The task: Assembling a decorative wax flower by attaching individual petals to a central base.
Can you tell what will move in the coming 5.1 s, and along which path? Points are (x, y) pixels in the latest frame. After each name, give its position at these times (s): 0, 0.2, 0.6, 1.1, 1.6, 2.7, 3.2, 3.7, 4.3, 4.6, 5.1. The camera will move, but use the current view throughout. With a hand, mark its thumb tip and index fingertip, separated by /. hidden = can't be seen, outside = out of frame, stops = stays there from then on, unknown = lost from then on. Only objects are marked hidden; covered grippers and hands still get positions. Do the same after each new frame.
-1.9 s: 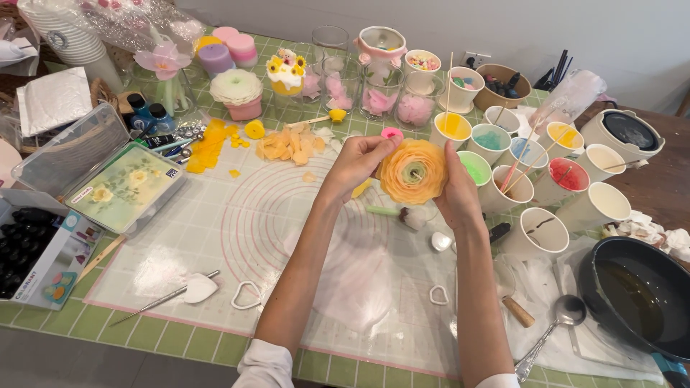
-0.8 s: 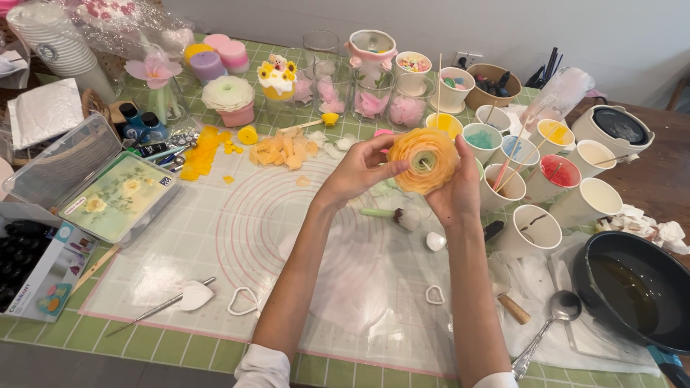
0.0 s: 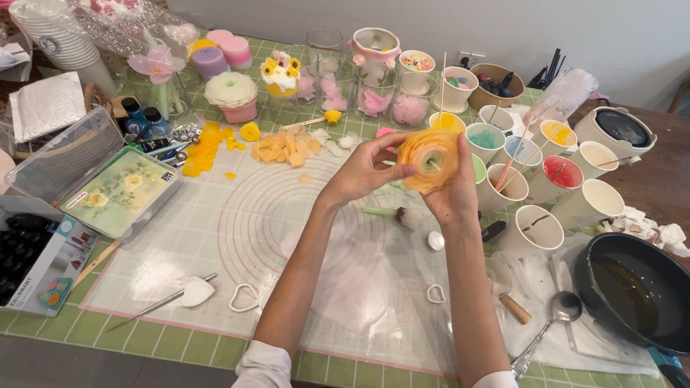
orange wax flower with green center: (429, 161) (428, 145) (415, 141) (418, 144) (418, 139) (416, 135) (413, 135) (404, 136) (401, 151) (398, 157) (395, 160)
left hand: (415, 170)/(418, 136) (408, 158)/(405, 117) (384, 136)/(391, 113) (389, 135)/(400, 118) (397, 151)/(399, 117) (413, 174)/(401, 111) (413, 177)/(397, 109) (369, 121)/(390, 118) (374, 124)/(390, 126) (375, 125)/(392, 121) (383, 131)/(392, 122)
right hand: (467, 136)/(432, 129) (472, 136)/(427, 120) (463, 134)/(420, 120) (464, 138)/(429, 122) (464, 139)/(422, 119) (452, 141)/(421, 120) (446, 140)/(415, 121) (419, 160)/(417, 124) (426, 156)/(418, 126) (419, 164)/(412, 133) (404, 170)/(404, 136)

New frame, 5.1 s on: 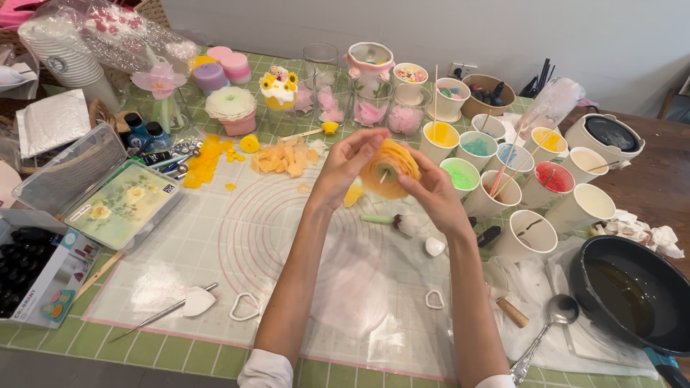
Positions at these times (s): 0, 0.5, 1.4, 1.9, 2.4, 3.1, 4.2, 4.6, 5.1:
orange wax flower with green center: (389, 169) (376, 159) (463, 126) (466, 147) (441, 148) (413, 168) (296, 139) (294, 131) (366, 171)
left hand: (377, 142)/(386, 133) (348, 138)/(372, 135) (359, 128)/(389, 133) (403, 149)/(419, 138) (408, 153)/(419, 145) (384, 148)/(397, 150) (195, 141)/(193, 139) (200, 142)/(197, 143) (310, 142)/(312, 141)
right hand: (398, 179)/(397, 146) (424, 165)/(439, 123) (446, 151)/(441, 141) (450, 161)/(457, 151) (435, 162)/(442, 151) (406, 186)/(408, 177) (297, 151)/(298, 146) (297, 143)/(296, 141) (363, 185)/(365, 180)

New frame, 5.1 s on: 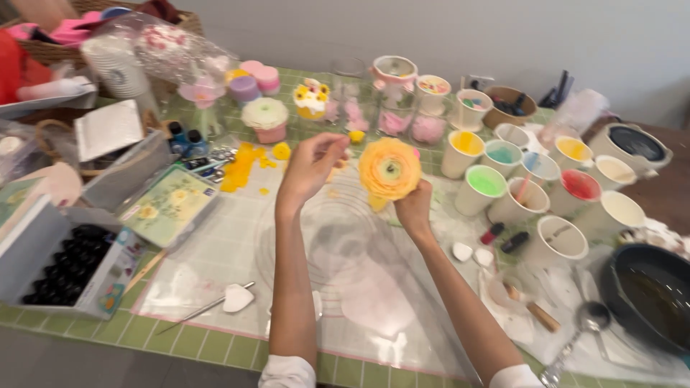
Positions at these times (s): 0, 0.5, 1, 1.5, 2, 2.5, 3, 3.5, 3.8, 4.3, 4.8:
orange wax flower with green center: (389, 169) (445, 208) (449, 218) (438, 225) (429, 227) (422, 232) (416, 240) (424, 230) (483, 210) (489, 212) (485, 217)
left hand: (341, 141)/(341, 140) (434, 182)/(438, 186) (442, 182)/(450, 186) (440, 188)/(445, 191) (440, 193)/(445, 192) (442, 205)/(446, 199) (442, 216)/(452, 206) (449, 196)/(457, 183) (469, 201)/(461, 169) (477, 250)/(480, 178) (475, 249)/(481, 180)
right hand: (386, 183)/(388, 178) (448, 214)/(447, 210) (448, 223)/(451, 218) (441, 230)/(441, 224) (430, 236)/(433, 229) (425, 239)/(431, 224) (419, 245)/(424, 229) (422, 241)/(426, 225) (466, 220)/(475, 211) (473, 223)/(485, 213) (472, 225)/(485, 215)

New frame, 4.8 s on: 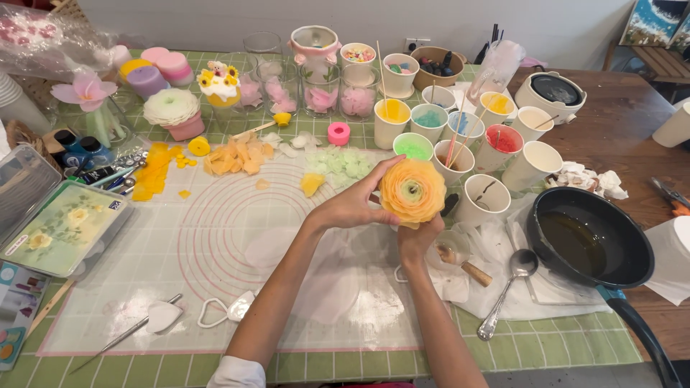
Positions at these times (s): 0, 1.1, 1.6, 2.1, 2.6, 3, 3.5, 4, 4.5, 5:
orange wax flower with green center: (412, 191) (410, 191) (402, 194) (391, 197) (380, 201) (375, 204) (364, 213) (359, 215) (352, 223) (350, 228)
left hand: (400, 225)/(402, 154) (385, 196)/(399, 172) (375, 177)/(390, 178) (369, 172)/(381, 180) (366, 169)/(376, 174) (365, 174)/(372, 177) (365, 179)/(374, 176) (362, 182)/(372, 176) (362, 190)/(373, 180) (363, 200)/(375, 186)
right hand: (404, 200)/(415, 188) (399, 198)/(408, 189) (392, 202)/(402, 193) (385, 205)/(399, 192) (379, 208)/(385, 194) (376, 210)/(380, 199) (365, 220)/(367, 205) (362, 222)/(363, 208) (355, 229)/(355, 212) (351, 233)/(353, 218)

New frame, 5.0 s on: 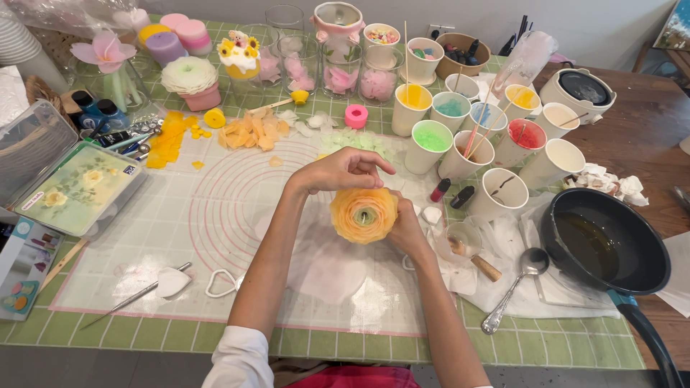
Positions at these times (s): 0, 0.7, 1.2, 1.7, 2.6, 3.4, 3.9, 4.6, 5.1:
orange wax flower with green center: (363, 214) (356, 220) (397, 184) (427, 183) (434, 183) (433, 187) (427, 187) (417, 187) (413, 185)
left hand: (379, 186)/(393, 173) (379, 191)/(390, 175) (374, 142)/(383, 134) (410, 200)/(417, 156) (417, 221)/(425, 147) (404, 195)/(412, 176) (399, 192)/(409, 174) (393, 180)/(401, 167) (388, 173)/(395, 163)
right hand: (364, 219)/(366, 204) (358, 225)/(360, 207) (391, 196)/(393, 187) (413, 187)/(428, 178) (418, 188)/(432, 178) (415, 190)/(430, 184) (412, 191)/(428, 186) (408, 191)/(421, 184) (407, 193)/(415, 189)

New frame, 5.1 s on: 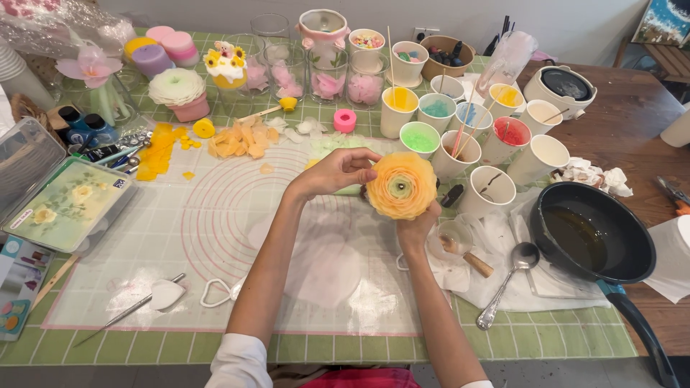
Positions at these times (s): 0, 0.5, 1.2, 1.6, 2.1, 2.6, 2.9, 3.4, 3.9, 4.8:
orange wax flower with green center: (401, 185) (395, 186) (378, 186) (369, 189) (366, 191) (370, 173) (368, 173) (366, 175) (370, 176) (356, 198)
left hand: (375, 175)/(383, 164) (402, 225)/(410, 140) (388, 222)/(369, 155) (382, 217)/(359, 154) (373, 212)/(354, 158) (339, 178)/(345, 160) (352, 188)/(349, 163) (355, 192)/(348, 163) (359, 197)/(355, 172) (341, 185)/(354, 179)
right hand: (395, 194)/(404, 189) (387, 195)/(390, 189) (372, 199)/(373, 192) (368, 203)/(368, 198) (367, 202)/(369, 195) (366, 194)/(366, 182) (367, 194)/(366, 183) (362, 198)/(366, 184) (373, 197)/(385, 181) (372, 207)/(373, 189)

